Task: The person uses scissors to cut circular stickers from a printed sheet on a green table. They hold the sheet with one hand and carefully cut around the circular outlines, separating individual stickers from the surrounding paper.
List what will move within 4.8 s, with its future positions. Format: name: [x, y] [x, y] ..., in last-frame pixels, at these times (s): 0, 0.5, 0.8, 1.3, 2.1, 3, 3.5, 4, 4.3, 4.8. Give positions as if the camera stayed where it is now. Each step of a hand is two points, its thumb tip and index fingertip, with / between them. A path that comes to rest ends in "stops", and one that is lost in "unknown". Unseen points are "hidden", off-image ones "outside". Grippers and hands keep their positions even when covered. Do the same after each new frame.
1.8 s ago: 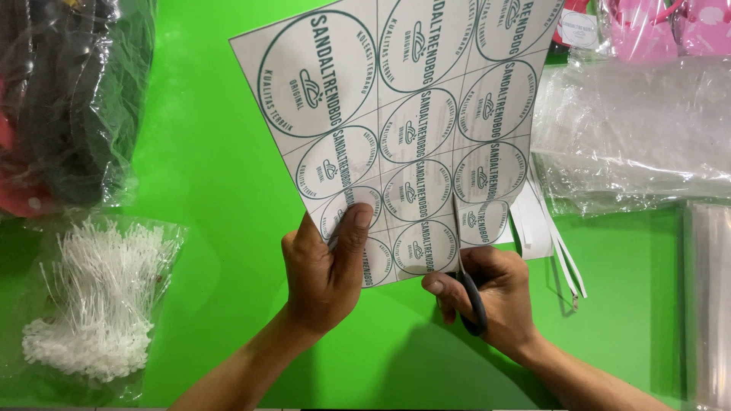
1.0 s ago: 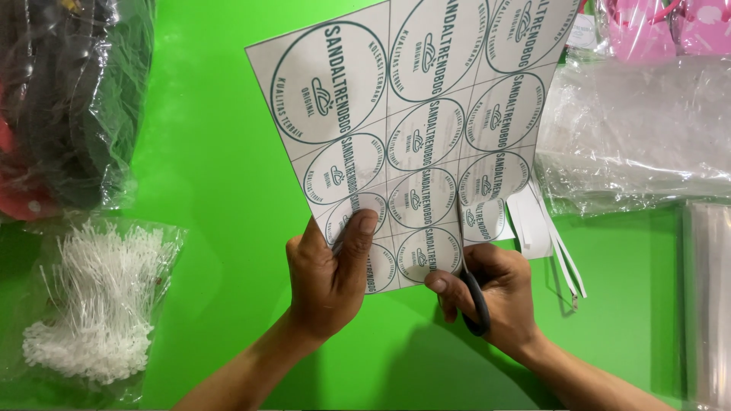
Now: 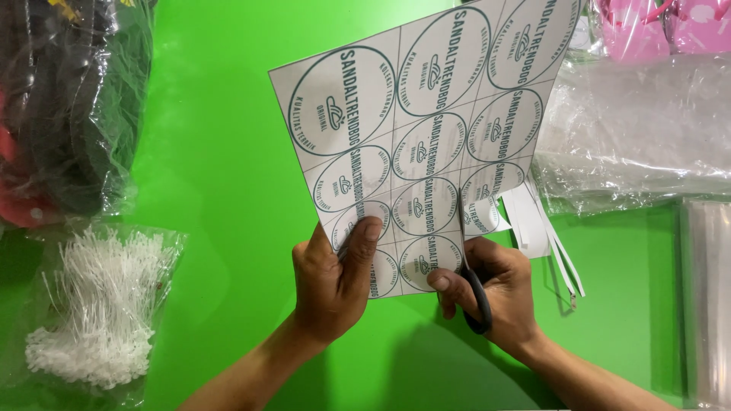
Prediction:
printed sticker sheet: [411, 154] [408, 155] [413, 160] [418, 168] [416, 165] [426, 181] [426, 181] [426, 181] [425, 181] [434, 190]
black-handled scissors: [467, 271] [466, 268] [468, 267] [471, 266] [471, 265] [481, 265] [481, 265] [481, 263] [481, 263] [488, 262]
left hand: [372, 230]/[364, 197] [374, 231]/[364, 203] [377, 233]/[369, 202] [382, 238]/[373, 205] [380, 236]/[372, 203] [390, 250]/[386, 222] [392, 251]/[386, 221] [391, 250]/[386, 220] [392, 251]/[386, 221] [399, 256]/[391, 223]
right hand: [430, 277]/[453, 283] [431, 278]/[452, 284] [433, 278]/[447, 278] [436, 273]/[455, 279] [434, 272]/[458, 284] [447, 276]/[456, 266] [448, 274]/[455, 269] [445, 274]/[453, 267] [446, 274]/[453, 269] [451, 269]/[454, 255]

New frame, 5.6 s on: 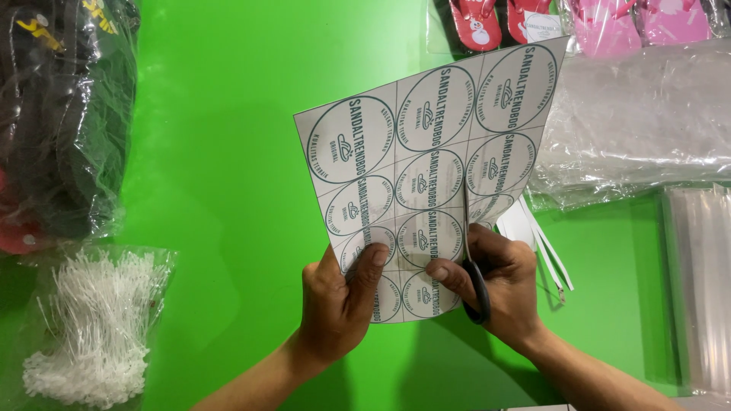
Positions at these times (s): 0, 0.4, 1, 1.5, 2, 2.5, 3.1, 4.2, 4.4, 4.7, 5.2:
printed sticker sheet: [409, 192] [417, 199] [418, 200] [417, 199] [427, 208] [427, 206] [427, 206] [436, 220] [436, 219] [441, 228] [442, 230]
black-handled scissors: [469, 259] [476, 258] [476, 256] [476, 255] [485, 253] [485, 251] [485, 251] [494, 246] [494, 245] [504, 244] [505, 243]
left hand: [380, 256]/[376, 228] [388, 260]/[382, 238] [390, 263]/[383, 242] [388, 261]/[383, 238] [395, 266]/[395, 241] [395, 266]/[396, 245] [395, 266]/[396, 247] [400, 269]/[403, 250] [401, 269]/[402, 254] [405, 274]/[408, 256] [406, 276]/[408, 260]
right hand: [432, 267]/[438, 257] [441, 267]/[442, 245] [440, 265]/[445, 253] [440, 263]/[446, 257] [452, 260]/[452, 249] [448, 258]/[453, 252] [447, 259]/[452, 252] [456, 251]/[460, 244] [457, 250]/[459, 242] [466, 250]/[472, 249] [468, 248]/[476, 251]

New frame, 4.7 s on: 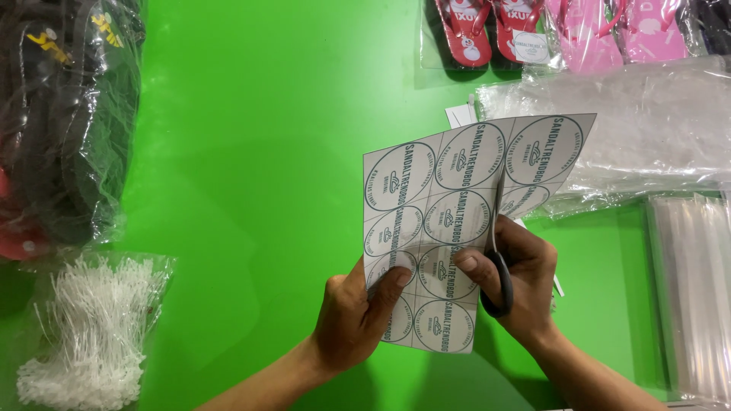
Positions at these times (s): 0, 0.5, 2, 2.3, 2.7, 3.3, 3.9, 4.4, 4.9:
printed sticker sheet: [434, 234] [435, 236] [438, 242] [436, 242] [441, 247] [439, 247] [410, 257] [411, 284] [413, 285]
black-handled scissors: [493, 249] [495, 249] [502, 243] [501, 243] [509, 242] [509, 241] [481, 253] stops
left hand: [400, 278]/[402, 262] [400, 280]/[403, 266] [403, 283]/[408, 267] [403, 282]/[407, 267] [407, 286]/[408, 277] [406, 285]/[405, 284] [373, 259]/[360, 275] [380, 264]/[362, 284] [380, 264]/[374, 275]
right hand: [458, 255]/[464, 254] [460, 253]/[467, 256] [465, 247]/[470, 247] [465, 246]/[469, 244] [473, 246]/[482, 253] [471, 243]/[480, 251] [447, 266]/[453, 262] [447, 264]/[449, 256] [450, 264]/[445, 245]

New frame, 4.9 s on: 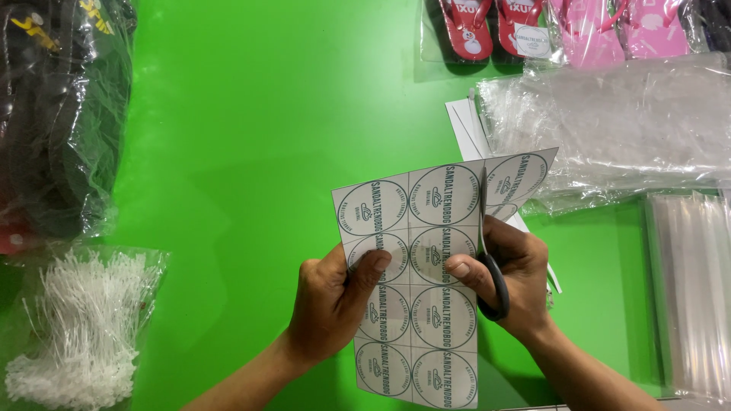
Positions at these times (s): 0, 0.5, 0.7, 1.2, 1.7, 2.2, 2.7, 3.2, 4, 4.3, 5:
printed sticker sheet: [413, 281] [411, 280] [414, 283] [415, 288] [415, 288] [415, 288] [417, 290] [416, 290] [413, 285] [379, 239] [343, 146]
black-handled scissors: [484, 251] [482, 250] [485, 247] [488, 246] [487, 245] [487, 244] [489, 242] [488, 240] [483, 237] [465, 250] [475, 238]
single-column sticker strip: [515, 185] [509, 185] [512, 185] [516, 186] [512, 186] [511, 186] [513, 187] [508, 186] [448, 246] stops
left hand: [380, 260]/[374, 270] [379, 259]/[367, 275] [383, 264]/[384, 261] [385, 266]/[389, 254] [386, 265]/[387, 257] [386, 265]/[389, 255] [389, 267]/[392, 250] [388, 265]/[389, 258] [388, 261]/[379, 270] [338, 234]/[327, 273] [353, 229]/[355, 256]
right hand: [452, 260]/[446, 240] [447, 259]/[452, 254] [452, 256]/[448, 240] [457, 254]/[452, 237] [453, 252]/[456, 250] [451, 250]/[455, 246] [455, 246]/[462, 252] [453, 247]/[466, 257] [448, 243]/[452, 249] [429, 267]/[439, 249] [436, 254]/[446, 223]

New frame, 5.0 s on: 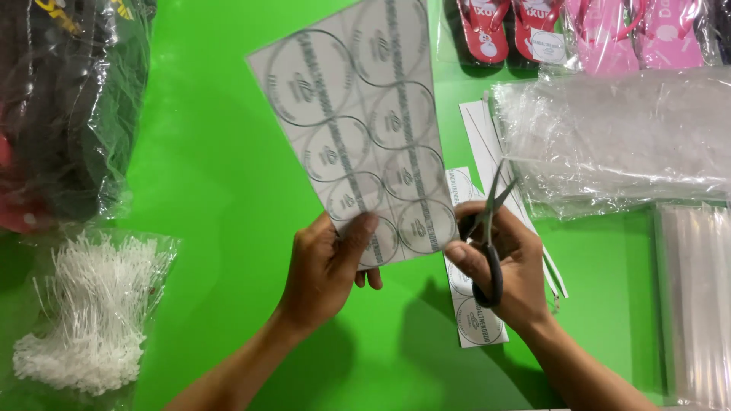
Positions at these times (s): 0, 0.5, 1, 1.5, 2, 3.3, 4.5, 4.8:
printed sticker sheet: [363, 139] [347, 120] [374, 133] [376, 133] [376, 134] [374, 132] stops
black-handled scissors: [488, 236] [422, 286] [422, 287] [422, 288] [422, 288] [422, 285] [421, 282] [419, 281]
left hand: [369, 222]/[370, 249] [370, 224]/[353, 201] [383, 238]/[364, 223] [384, 241]/[367, 222] [385, 241]/[369, 224] [387, 241]/[365, 231] stops
right hand: [449, 251]/[459, 221] [389, 307]/[396, 283] [390, 308]/[398, 283] [389, 308]/[398, 283] [390, 308]/[396, 283] [394, 302]/[402, 285] [390, 295]/[407, 299] [388, 293]/[409, 301]

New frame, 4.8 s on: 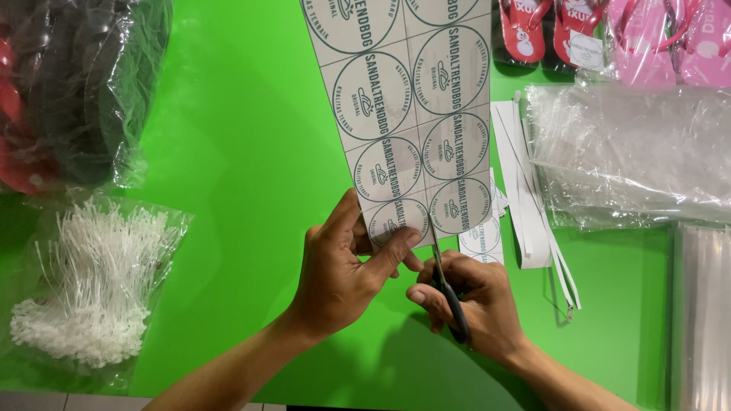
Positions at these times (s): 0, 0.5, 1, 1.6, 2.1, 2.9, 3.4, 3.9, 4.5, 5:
printed sticker sheet: [413, 120] [401, 186] [401, 171] [402, 172] [405, 174] [409, 179] [405, 155] [409, 162] [376, 160] [391, 158]
black-handled scissors: [442, 281] [435, 284] [442, 289] [443, 290] [444, 289] [445, 290] [448, 293] [446, 296] [434, 304] [439, 295]
left hand: [418, 237]/[394, 224] [390, 216]/[391, 202] [402, 229]/[399, 212] [402, 230]/[399, 210] [405, 234]/[399, 224] [410, 236]/[402, 221] [413, 239]/[405, 205] [415, 245]/[403, 218] [392, 223]/[375, 195] [404, 232]/[383, 194]
right hand: [411, 290]/[429, 300] [403, 301]/[428, 301] [409, 303]/[422, 299] [409, 300]/[427, 307] [410, 302]/[428, 304] [412, 298]/[427, 304] [413, 301]/[444, 305] [413, 306]/[451, 315] [402, 316]/[436, 312] [408, 315]/[440, 312]

